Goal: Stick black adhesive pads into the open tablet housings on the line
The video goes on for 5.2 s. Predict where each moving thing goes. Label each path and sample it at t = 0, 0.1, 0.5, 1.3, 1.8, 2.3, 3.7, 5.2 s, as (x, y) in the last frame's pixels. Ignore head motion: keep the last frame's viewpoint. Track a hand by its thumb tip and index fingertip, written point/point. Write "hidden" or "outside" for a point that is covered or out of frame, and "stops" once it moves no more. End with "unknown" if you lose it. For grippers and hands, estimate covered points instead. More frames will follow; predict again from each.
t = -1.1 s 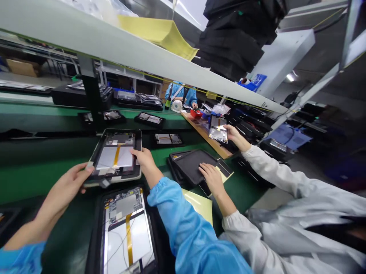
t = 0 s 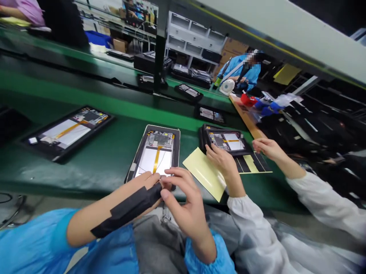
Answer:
small black adhesive pad: hidden hidden hidden hidden (171, 179) (184, 181) (188, 171) (160, 161)
right hand: (164, 191)/(159, 183) (164, 192)/(160, 186) (165, 202)/(164, 207) (176, 185)/(182, 171) (181, 189)/(177, 182) (185, 184)/(182, 182) (173, 193)/(189, 175) (165, 181)/(162, 164)

